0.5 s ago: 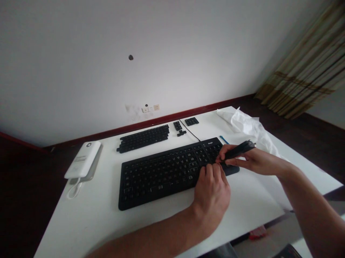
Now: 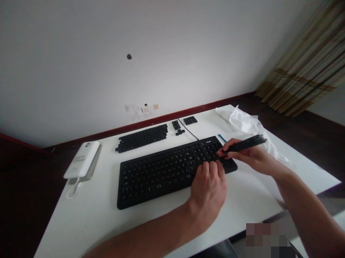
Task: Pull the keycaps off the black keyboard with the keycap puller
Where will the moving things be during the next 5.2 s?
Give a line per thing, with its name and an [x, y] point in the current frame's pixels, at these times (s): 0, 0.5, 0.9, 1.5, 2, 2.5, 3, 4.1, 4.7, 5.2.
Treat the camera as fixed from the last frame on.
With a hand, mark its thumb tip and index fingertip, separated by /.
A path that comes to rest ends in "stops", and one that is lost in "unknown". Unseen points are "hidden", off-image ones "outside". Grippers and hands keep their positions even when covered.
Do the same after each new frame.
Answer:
black keycap puller tool: [244, 145] [241, 141] [233, 140] [241, 148] [247, 140] [250, 141] [243, 139] [252, 143] [213, 143] [204, 138]
left hand: [218, 175]/[218, 164] [224, 176]/[218, 161] [222, 176]/[219, 161] [222, 176]/[222, 161] [221, 175]/[223, 163] [225, 176]/[222, 157] [224, 175]/[223, 159] [224, 175]/[228, 160] [217, 153]/[218, 143] [204, 147]/[208, 146]
right hand: [228, 154]/[223, 149] [226, 151]/[223, 149] [222, 154]/[221, 154] [230, 160]/[225, 159] [233, 150]/[228, 148] [233, 150]/[230, 148] [230, 150]/[227, 149] [238, 154]/[234, 154] [209, 158]/[210, 156] [213, 160]/[214, 158]

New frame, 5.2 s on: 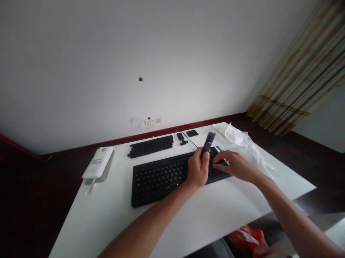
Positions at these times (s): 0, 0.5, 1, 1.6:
black keycap puller tool: [207, 145] [245, 178] [235, 171] [245, 177]
small black keycap: [214, 163] [200, 140] [197, 140] [192, 138]
left hand: [208, 152]/[210, 152] [242, 189]/[241, 183] [234, 179]/[235, 179] [241, 188]/[240, 181]
right hand: [213, 165]/[214, 164] [202, 142]/[201, 141] [200, 141]/[201, 141] [194, 139]/[194, 140]

